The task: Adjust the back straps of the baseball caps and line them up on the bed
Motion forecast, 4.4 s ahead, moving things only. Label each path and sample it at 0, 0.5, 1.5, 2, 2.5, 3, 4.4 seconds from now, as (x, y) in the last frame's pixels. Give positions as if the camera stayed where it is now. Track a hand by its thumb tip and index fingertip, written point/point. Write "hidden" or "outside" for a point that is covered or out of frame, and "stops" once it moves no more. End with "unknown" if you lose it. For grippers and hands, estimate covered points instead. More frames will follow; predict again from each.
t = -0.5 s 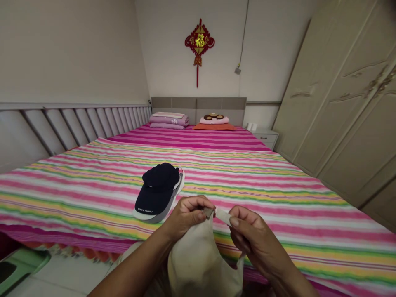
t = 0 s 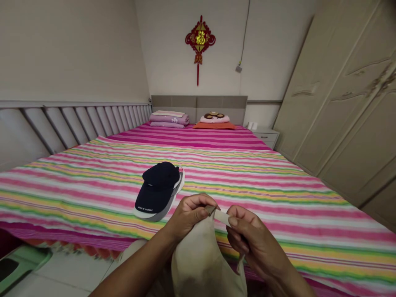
beige baseball cap: (203, 260) (204, 261) (213, 268) (211, 268) (211, 266) (210, 268) (203, 271)
left hand: (209, 211)/(216, 207) (213, 217)/(219, 208) (219, 222)/(225, 213) (218, 225)/(223, 213) (217, 224)/(223, 209) (215, 226)/(217, 214) (212, 236)/(214, 224)
right hand: (228, 216)/(234, 227) (227, 215)/(231, 226) (226, 217)/(232, 227) (223, 216)/(228, 227) (222, 215)/(227, 224) (224, 216)/(227, 221) (215, 225)/(220, 232)

